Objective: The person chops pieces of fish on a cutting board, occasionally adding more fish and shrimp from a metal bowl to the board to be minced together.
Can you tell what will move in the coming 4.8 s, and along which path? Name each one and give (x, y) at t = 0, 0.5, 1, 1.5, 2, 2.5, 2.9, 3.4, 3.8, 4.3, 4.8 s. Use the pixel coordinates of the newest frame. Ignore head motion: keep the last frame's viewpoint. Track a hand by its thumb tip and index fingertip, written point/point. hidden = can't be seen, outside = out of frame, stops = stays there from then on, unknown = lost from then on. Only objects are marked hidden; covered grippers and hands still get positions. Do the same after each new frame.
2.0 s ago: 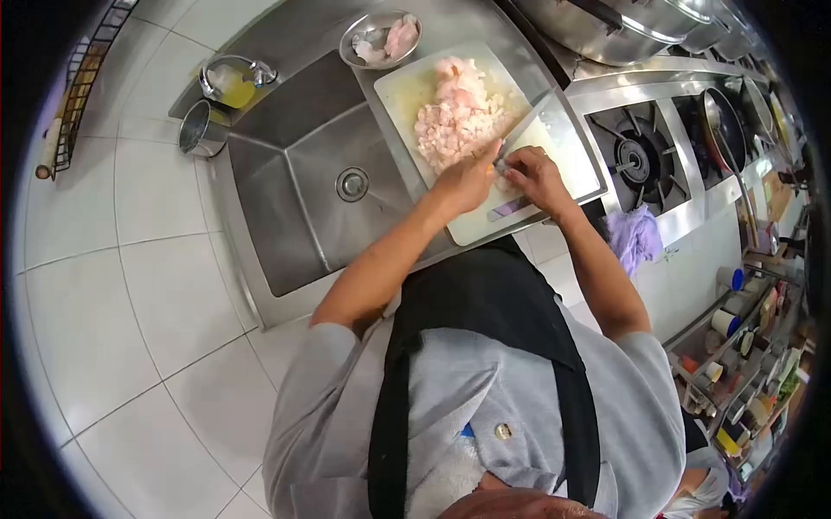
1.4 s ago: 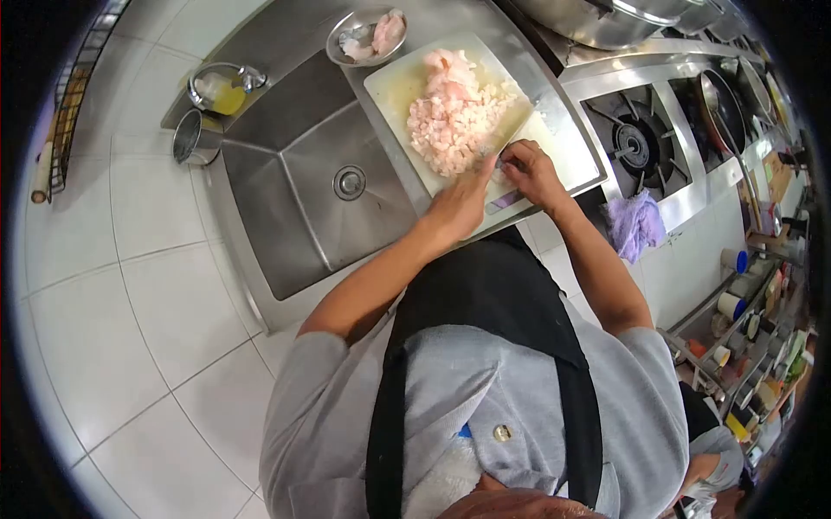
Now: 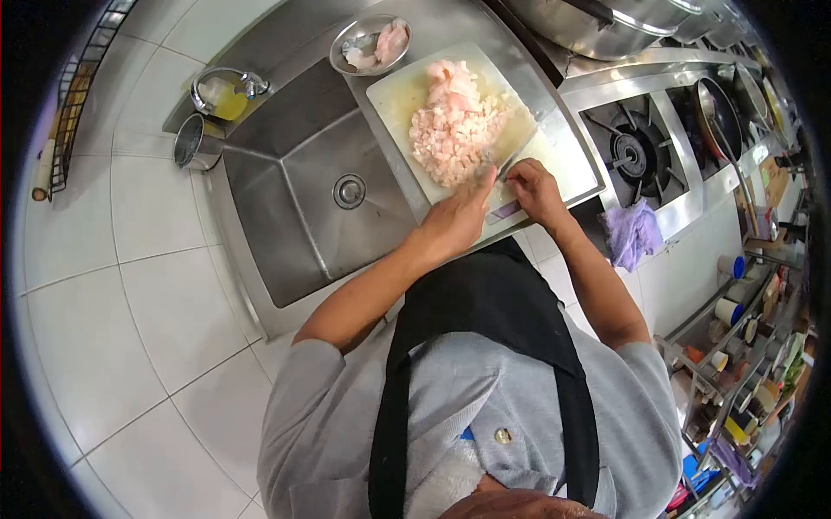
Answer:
knife with orange handle: (499, 174) (456, 146) (483, 164) (480, 179) (468, 144) (466, 158) (469, 153) (472, 160) (469, 160) (474, 170) (489, 147)
pile of diced fish: (456, 126) (456, 126) (456, 126) (456, 126) (444, 110) (447, 120) stops
small grey shrimp piece: (506, 183) (481, 162) (487, 181) hidden hidden hidden hidden hidden hidden hidden hidden
whole grey shrimp: hidden hidden hidden hidden hidden hidden (365, 44) (409, 34) (504, 166) (494, 169) (494, 166)
left hand: (483, 207)/(491, 170) (457, 171)/(448, 129) (470, 209)/(470, 172) (461, 215)/(470, 180) (449, 173)/(461, 141) (458, 194)/(458, 159) (463, 193)/(461, 158) (463, 189)/(461, 156) (461, 189)/(456, 153) (456, 216)/(459, 180) (478, 177)/(480, 139)
right hand: (513, 182)/(511, 176) (506, 174)/(483, 152) (495, 179)/(492, 164) (542, 167)/(543, 159) (526, 174)/(526, 168) (360, 58)/(353, 43) (364, 56)/(367, 36) (412, 36)/(416, 35) (521, 181)/(508, 154) (498, 179)/(490, 162) (497, 176)/(489, 162)

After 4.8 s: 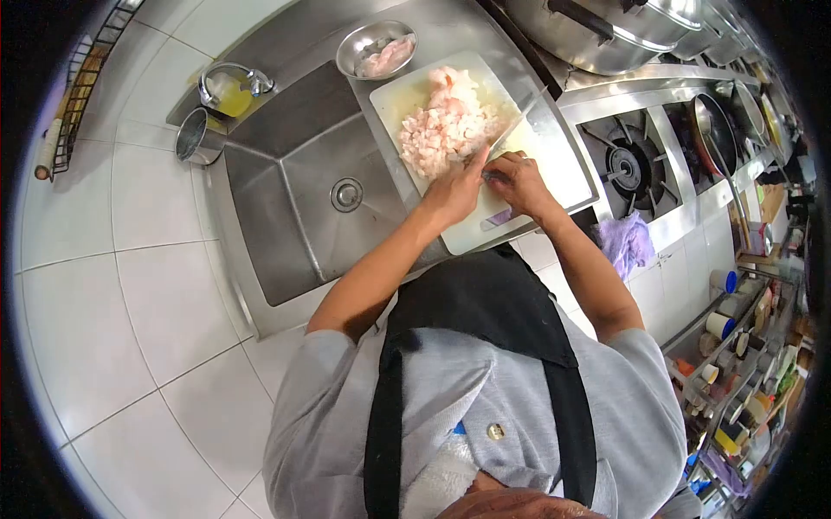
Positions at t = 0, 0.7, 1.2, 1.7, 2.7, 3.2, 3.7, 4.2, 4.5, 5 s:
knife with orange handle: (487, 154) (492, 154) (490, 153) (483, 172) (493, 164) (491, 170) (495, 161) (490, 169) (489, 172) (484, 179)
left hand: (475, 184)/(479, 147) (481, 181)/(483, 146) (473, 180)/(481, 147) (468, 206)/(474, 170) (475, 203)/(482, 169) (472, 203)/(482, 167) (477, 195)/(485, 159) (478, 200)/(483, 167) (477, 212)/(480, 174) (468, 212)/(478, 175)

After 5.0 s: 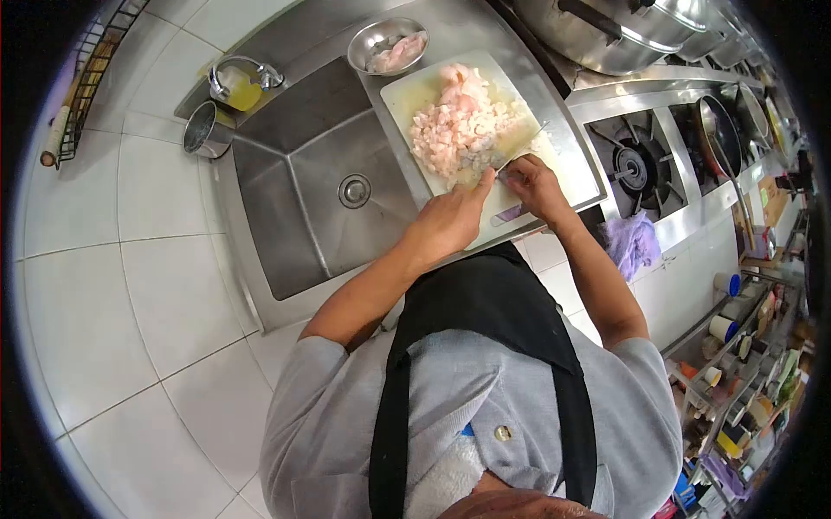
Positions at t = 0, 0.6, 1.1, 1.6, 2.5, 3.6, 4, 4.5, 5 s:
knife with orange handle: (495, 174) (496, 176) (503, 161) (504, 164) (476, 154) (494, 152) (494, 166) (466, 149) (434, 162)
left hand: (479, 206)/(489, 170) (481, 211)/(485, 174) (485, 195)/(495, 160) (491, 196)/(497, 162) (469, 185)/(464, 146) (482, 190)/(482, 150) (482, 205)/(484, 169) (461, 180)/(453, 140) (432, 199)/(419, 157)
right hand: (513, 182)/(510, 170) (513, 181)/(512, 169) (513, 182)/(509, 172) (510, 184)/(508, 175) (497, 185)/(504, 170) (510, 169)/(509, 160) (509, 171)/(509, 166) (505, 174)/(503, 165) (497, 107)/(507, 91)

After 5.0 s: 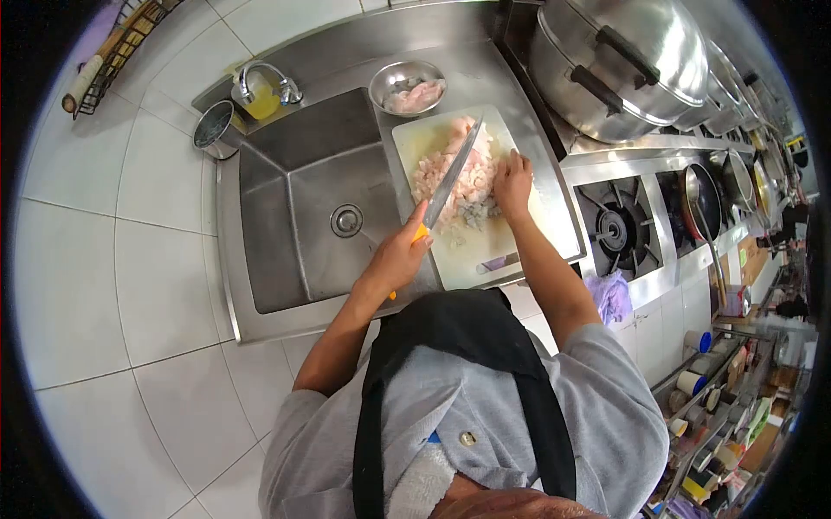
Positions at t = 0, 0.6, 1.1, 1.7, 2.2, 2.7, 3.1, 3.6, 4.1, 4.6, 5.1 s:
knife with orange handle: (435, 208) (467, 228) (462, 222) (471, 223) stops
pink fish slice: hidden hidden (401, 99) (415, 101) (448, 74) (527, 212) (534, 218) (520, 210) (527, 228) (529, 217) (512, 212)
left hand: (428, 241)/(422, 200) (453, 256)/(458, 224) (451, 250)/(454, 218) (456, 252)/(458, 221) (454, 249)/(457, 217) (457, 247)/(459, 214) (455, 251)/(456, 216) stops
right hand: (498, 162)/(509, 149) (429, 105)/(428, 92) (395, 108)/(392, 92) (409, 109)/(412, 105) (444, 60)/(444, 69) (519, 204)/(527, 201) (534, 190)/(525, 206) (517, 197)/(527, 200) (513, 224)/(522, 212) (526, 210)/(528, 206) (496, 239)/(495, 229)

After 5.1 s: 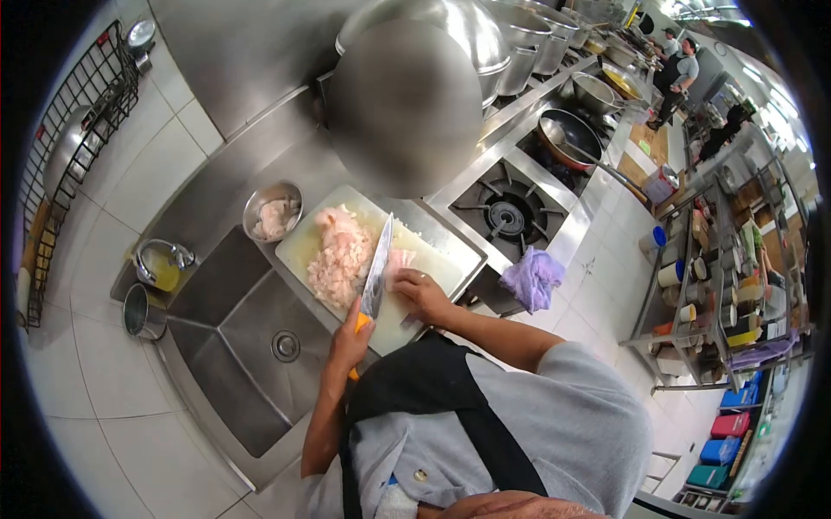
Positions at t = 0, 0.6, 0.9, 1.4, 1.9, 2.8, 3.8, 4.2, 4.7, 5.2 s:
knife with orange handle: (373, 296) (371, 294) (371, 289) (369, 283) (370, 284) (380, 314) (388, 303) (396, 277) (370, 277) (369, 293)
pink fish slice: (400, 265) (395, 273) (396, 274) (399, 280) (402, 280) (398, 286) (403, 282) (407, 277) (397, 276) (396, 284)
left hand: (371, 324)/(357, 298) (371, 322)/(359, 291) (371, 320)/(357, 293) (363, 310)/(356, 278) (365, 313)/(358, 282) (378, 349)/(368, 319) (387, 339)/(380, 305) (392, 308)/(386, 275) (375, 303)/(358, 274) (370, 319)/(353, 292)
right hand: (401, 295)/(395, 287) (395, 284)/(391, 261) (396, 285)/(396, 268) (397, 290)/(400, 270) (399, 286)/(403, 273) (400, 282)/(398, 273) (410, 278)/(408, 270) (415, 277)/(411, 269) (415, 274)/(398, 263) (409, 290)/(409, 269)

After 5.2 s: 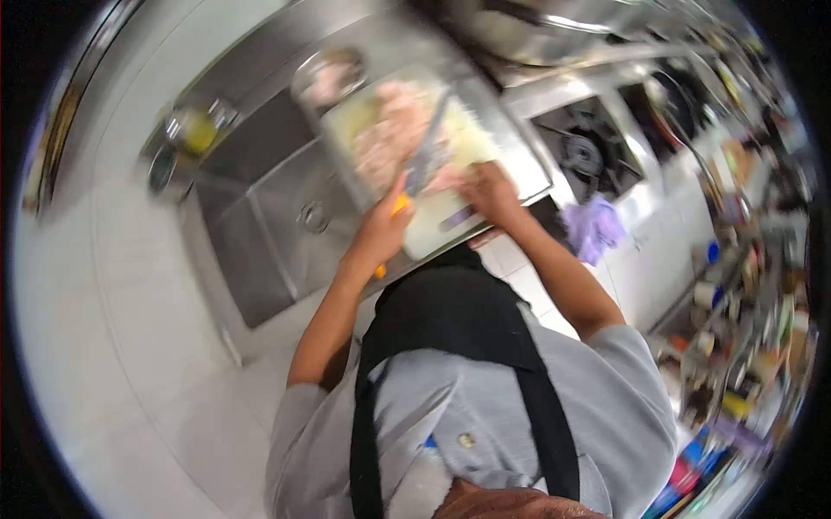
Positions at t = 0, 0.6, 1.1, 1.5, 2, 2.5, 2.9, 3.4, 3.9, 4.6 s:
knife with orange handle: (417, 179) (412, 152) (433, 144) (406, 196) (393, 181) (397, 183) (416, 187) (429, 178) (428, 186) (446, 161)
pink fish slice: (449, 179) (431, 182) (430, 185) (429, 187) (419, 170) (445, 183) (447, 185) (446, 188) stops
left hand: (410, 208)/(400, 174) (401, 181)/(396, 147) (420, 174)/(419, 140) (393, 236)/(394, 199) (384, 217)/(381, 179) (392, 220)/(388, 179) (402, 228)/(407, 191) (413, 215)/(421, 180) (411, 228)/(419, 193) (432, 190)/(438, 156)
right hand: (462, 189)/(469, 167) (440, 190)/(437, 185) (431, 193)/(442, 184) (434, 191)/(434, 175) (423, 177)/(424, 164) (445, 185)/(445, 160) (445, 179)/(444, 170) (450, 181)/(450, 172) (448, 183)/(449, 177) (456, 181)/(456, 172)

